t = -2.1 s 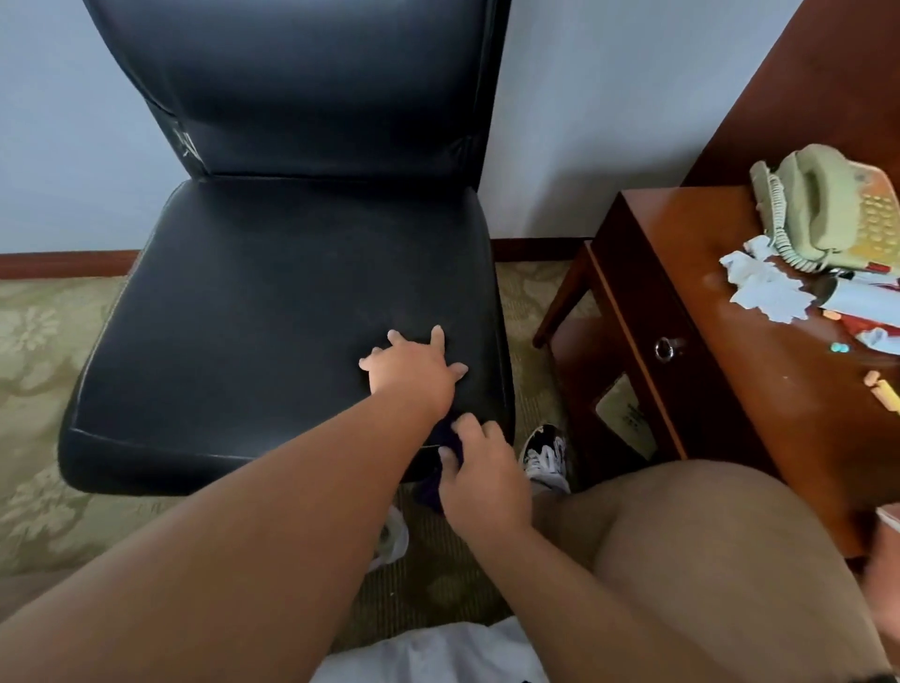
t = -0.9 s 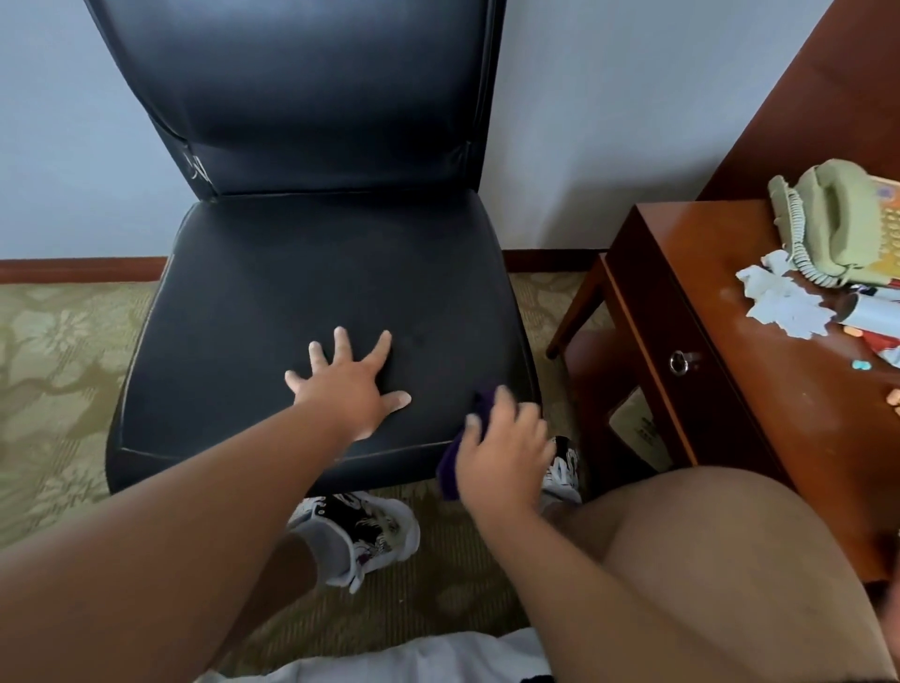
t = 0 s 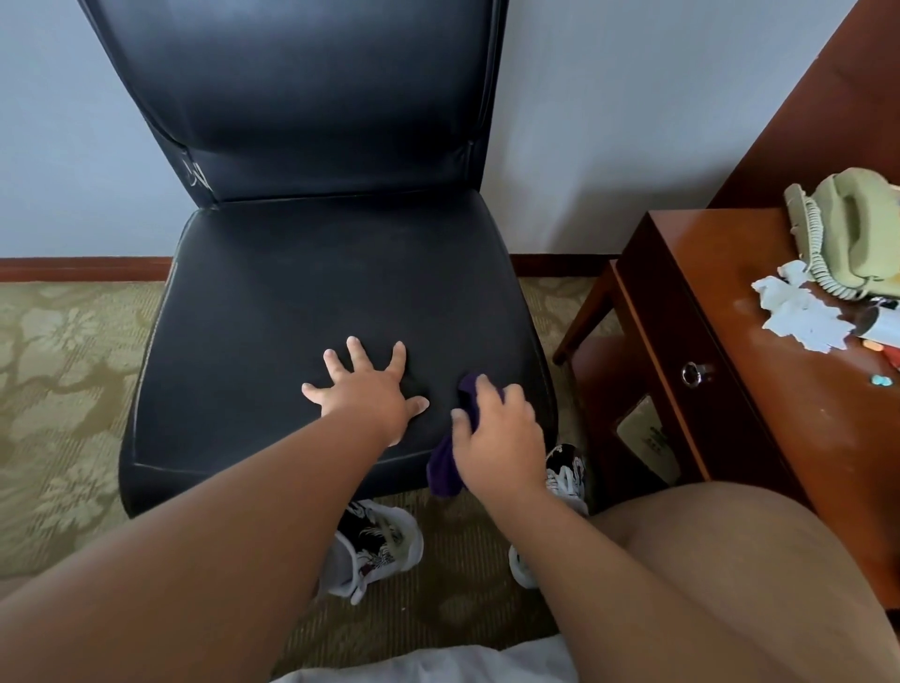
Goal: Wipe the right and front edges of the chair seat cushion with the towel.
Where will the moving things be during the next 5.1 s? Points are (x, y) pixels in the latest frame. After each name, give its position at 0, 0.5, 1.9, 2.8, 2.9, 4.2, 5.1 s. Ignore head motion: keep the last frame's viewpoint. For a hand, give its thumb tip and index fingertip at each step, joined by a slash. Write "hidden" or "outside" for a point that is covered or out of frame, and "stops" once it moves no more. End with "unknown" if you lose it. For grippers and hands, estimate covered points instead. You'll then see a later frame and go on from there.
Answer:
purple towel: (453, 442) (513, 401) (485, 468) (502, 384) (503, 372) (453, 434) (386, 439)
left hand: (422, 395)/(397, 339) (418, 397)/(395, 340) (395, 404)/(381, 347) (407, 402)/(394, 343) (410, 400)/(396, 343) (369, 397)/(345, 349) (372, 397)/(348, 350)
right hand: (461, 404)/(486, 371) (538, 357)/(542, 340) (515, 425)/(517, 414) (520, 334)/(523, 322) (520, 324)/(522, 313) (444, 444)/(460, 402) (377, 496)/(386, 422)

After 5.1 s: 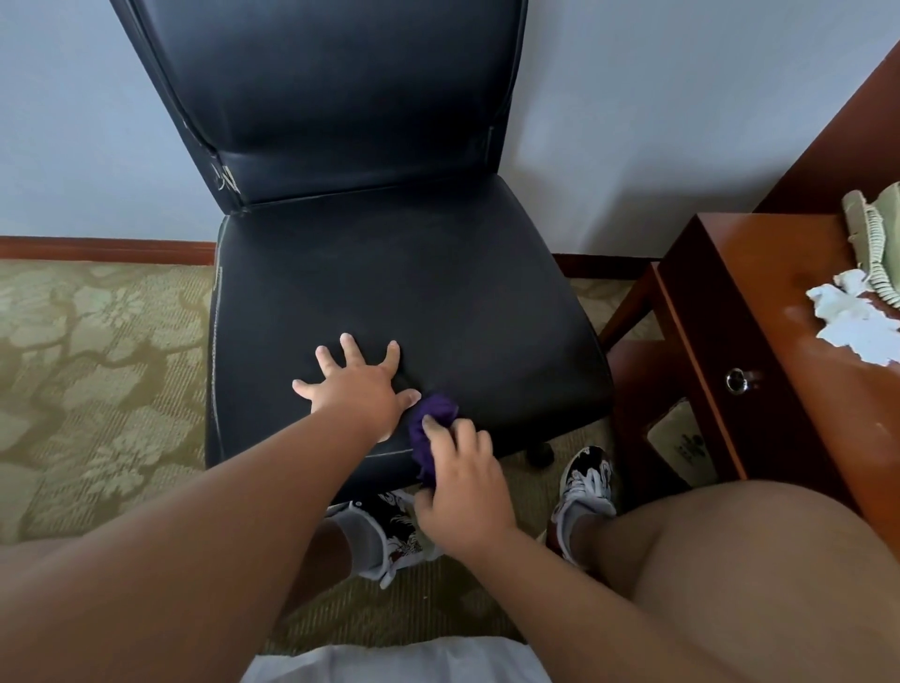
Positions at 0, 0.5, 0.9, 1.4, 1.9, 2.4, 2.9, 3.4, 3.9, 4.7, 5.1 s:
purple towel: (429, 427) (550, 389) (428, 423) (574, 376) (455, 416) (490, 409) (484, 395) (380, 444) (524, 384) (488, 407) (467, 392)
black leather swivel chair: (374, 260) (373, 259) (370, 258) (370, 257) (371, 259) (361, 260) (360, 261) (355, 261) (356, 260) (355, 259) (347, 261)
left hand: (415, 385)/(393, 338) (413, 386)/(392, 338) (417, 383)/(397, 337) (422, 386)/(397, 337) (428, 385)/(401, 337) (380, 395)/(360, 347) (383, 398)/(362, 349) (387, 394)/(366, 350) (386, 398)/(365, 350) (388, 396)/(366, 350) (406, 396)/(378, 351)
right hand: (418, 481)/(429, 410) (557, 381)/(565, 352) (426, 458)/(424, 406) (581, 381)/(586, 346) (457, 446)/(451, 402) (491, 425)/(488, 398) (491, 399)/(485, 384) (384, 475)/(380, 440) (527, 378)/(526, 362) (507, 368)/(517, 352) (464, 400)/(473, 363)

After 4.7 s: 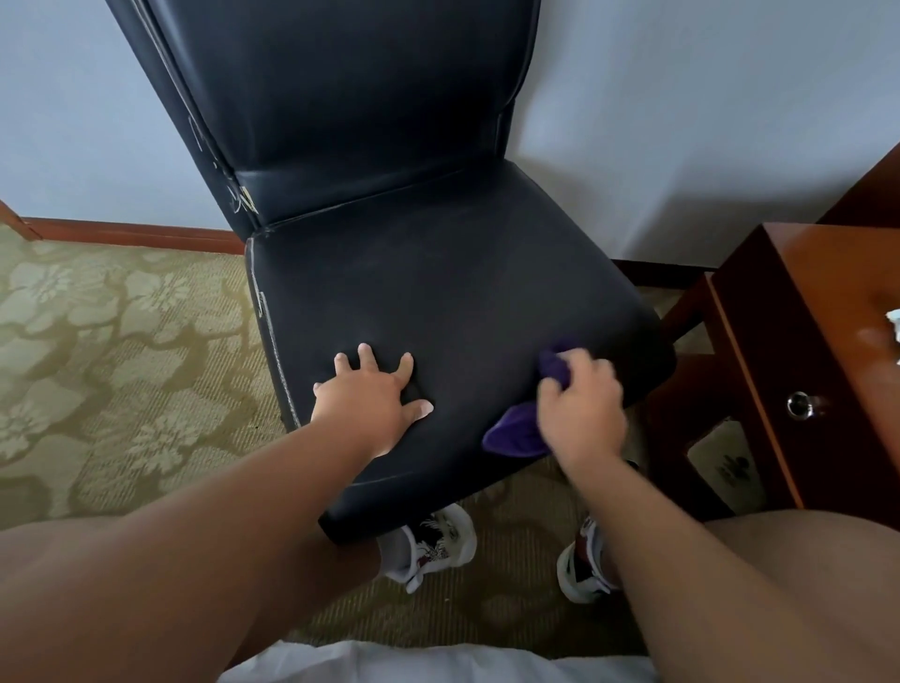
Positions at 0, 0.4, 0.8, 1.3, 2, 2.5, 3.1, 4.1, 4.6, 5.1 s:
purple towel: (529, 415) (509, 400) (493, 418) (447, 462) (499, 444) (560, 416) (558, 420) (616, 433) (568, 376) (590, 371)
black leather swivel chair: (402, 258) (393, 260) (390, 262) (375, 263) (368, 268) (356, 269) (362, 269) (378, 268) stops
left hand: (427, 398)/(407, 349) (445, 399)/(419, 351) (435, 399)/(420, 355) (407, 415)/(441, 373) (465, 406)/(472, 375) (474, 459)/(483, 391) (492, 476)/(510, 385) (545, 451)/(542, 367) (533, 455)/(533, 372) (536, 453)/(535, 371)
right hand: (552, 377)/(562, 360) (506, 408)/(516, 370) (499, 430)/(489, 389) (435, 498)/(445, 442) (496, 463)/(500, 425) (561, 429)/(559, 404) (555, 428)/(565, 403) (636, 423)/(638, 421) (559, 386)/(565, 367) (582, 383)/(589, 359)

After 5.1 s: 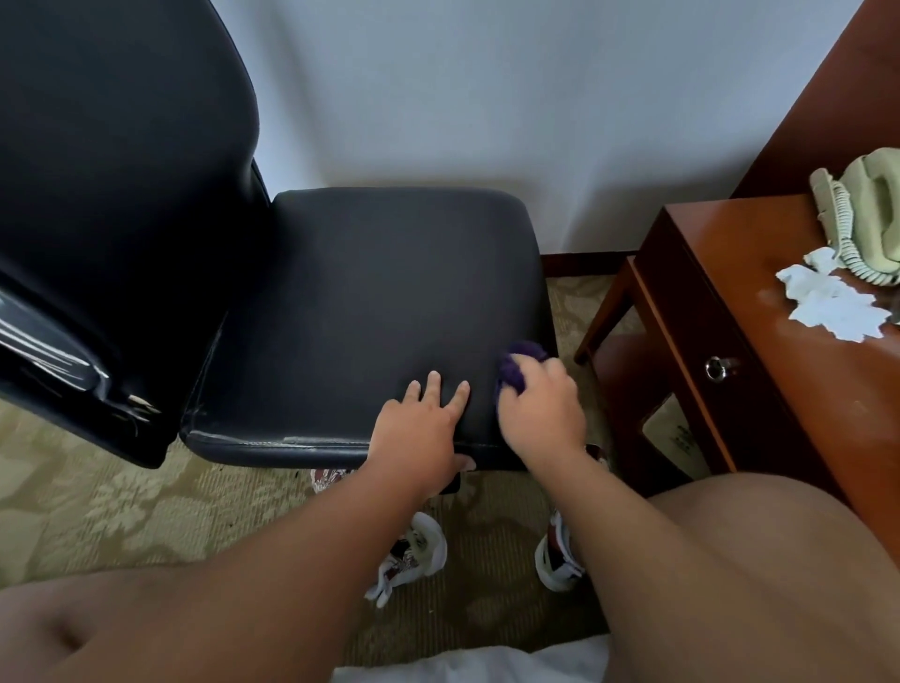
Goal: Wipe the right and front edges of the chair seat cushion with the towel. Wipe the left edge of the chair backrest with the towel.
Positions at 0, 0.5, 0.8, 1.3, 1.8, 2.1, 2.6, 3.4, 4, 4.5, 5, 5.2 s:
purple towel: (516, 365) (569, 411) (546, 386) (516, 386) (481, 389) (544, 379) (521, 390) (531, 390) (517, 391) (494, 393) (503, 393) (472, 403)
black leather swivel chair: (292, 290) (293, 296) (292, 298) (303, 307) (296, 311) (294, 313) (293, 314) (291, 314) (287, 315) (288, 316) (278, 310) (272, 311)
left hand: (475, 451)/(466, 372) (443, 458)/(450, 367) (446, 452)/(450, 364) (470, 443)/(461, 357) (456, 412)/(467, 348) (477, 429)/(466, 349) (477, 423)/(465, 349) (477, 425)/(465, 350) (475, 420)/(464, 349) (463, 416)/(464, 348) (411, 443)/(399, 362) (388, 461)/(372, 384)
right hand: (508, 377)/(514, 354) (581, 406)/(589, 401) (537, 396)/(552, 382) (507, 401)/(523, 371) (470, 413)/(480, 383) (539, 379)/(559, 362) (504, 386)/(543, 367) (508, 384)/(561, 367) (494, 395)/(541, 361) (473, 399)/(509, 362) (494, 386)/(508, 378) (463, 403)/(470, 396)

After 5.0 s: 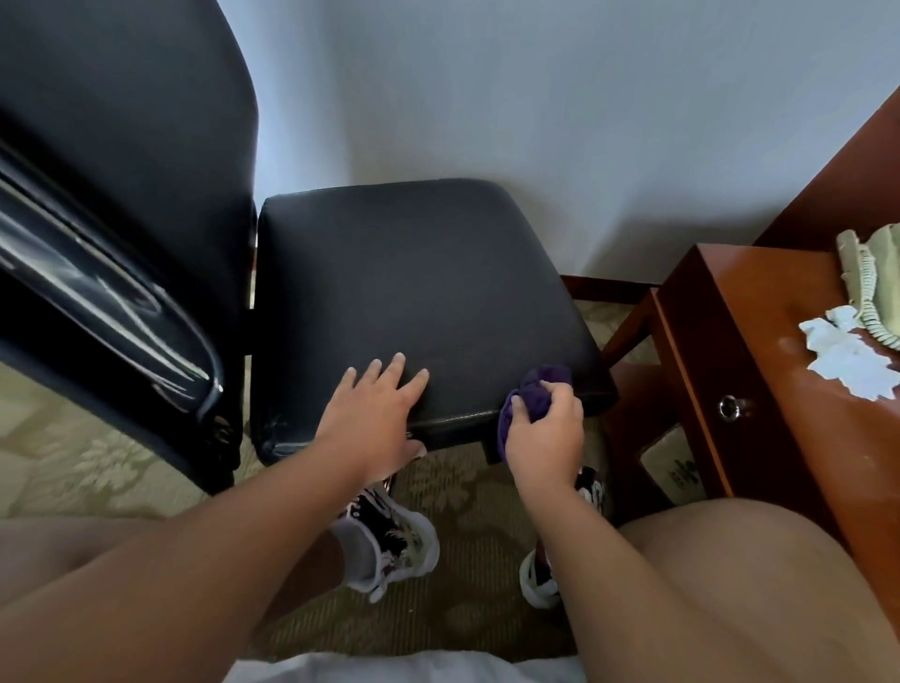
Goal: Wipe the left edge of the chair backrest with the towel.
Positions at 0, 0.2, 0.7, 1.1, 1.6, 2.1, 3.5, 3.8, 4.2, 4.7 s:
purple towel: (526, 401) (495, 406) (489, 428) (491, 417) (446, 430) (413, 430) (343, 449) (430, 436) (392, 440) (516, 428)
black leather swivel chair: (321, 289) (319, 289) (295, 301) (305, 297) stops
left hand: (430, 438)/(428, 357) (410, 451)/(402, 374) (317, 466)/(294, 440) (295, 470)/(261, 486) (230, 459)/(192, 453) (202, 444)/(176, 445) (202, 448)/(187, 438) (198, 448)/(183, 441) stops
right hand: (518, 394)/(533, 388) (486, 406)/(494, 399) (494, 420)/(495, 385) (498, 417)/(493, 412) (447, 439)/(445, 415) (418, 433)/(410, 412) (341, 426)/(354, 424) (425, 424)/(435, 422) (390, 418)/(404, 423) (510, 406)/(519, 415)

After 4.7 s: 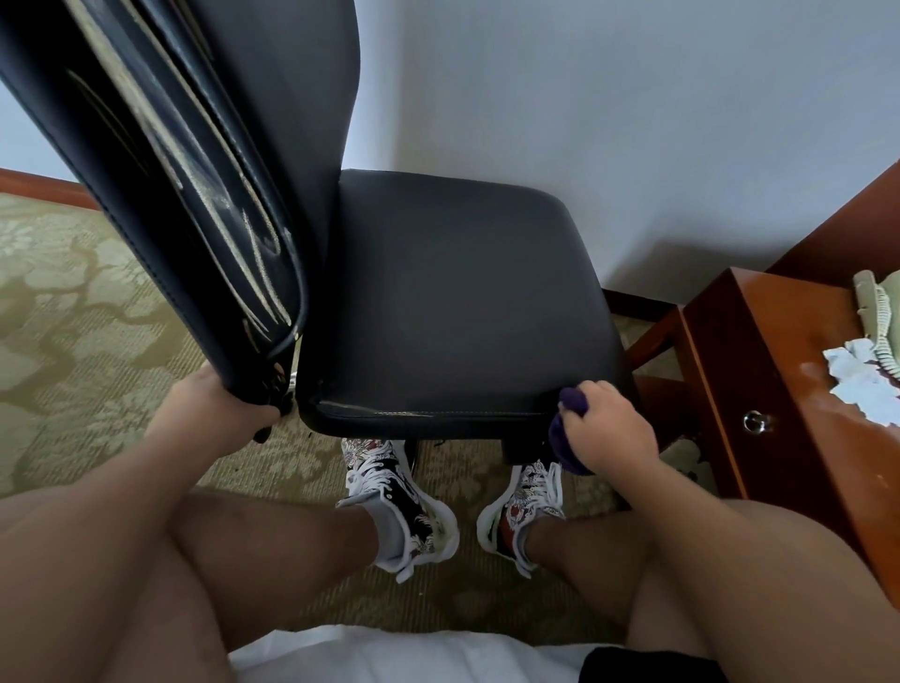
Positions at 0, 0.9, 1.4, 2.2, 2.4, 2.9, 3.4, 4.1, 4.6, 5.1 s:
purple towel: (567, 423) (414, 434) (372, 417) (391, 464) (382, 464) (389, 419) (424, 425) (431, 439) (337, 409) (340, 437)
left hand: (265, 412)/(251, 405) (269, 412)/(262, 400) (288, 423)/(265, 398) (290, 419)/(260, 394) (280, 416)/(259, 389) (280, 411)/(257, 392) (278, 406)/(255, 388) (274, 401)/(253, 388) (275, 397)/(248, 383) (276, 403)/(248, 378)
right hand: (563, 402)/(570, 411) (419, 408)/(434, 401) (373, 419)/(384, 415) (394, 412)/(404, 413) (376, 411)/(387, 412) (389, 427)/(393, 410) (422, 426)/(418, 415) (433, 407)/(430, 407) (317, 410)/(341, 390) (313, 385)/(314, 364)

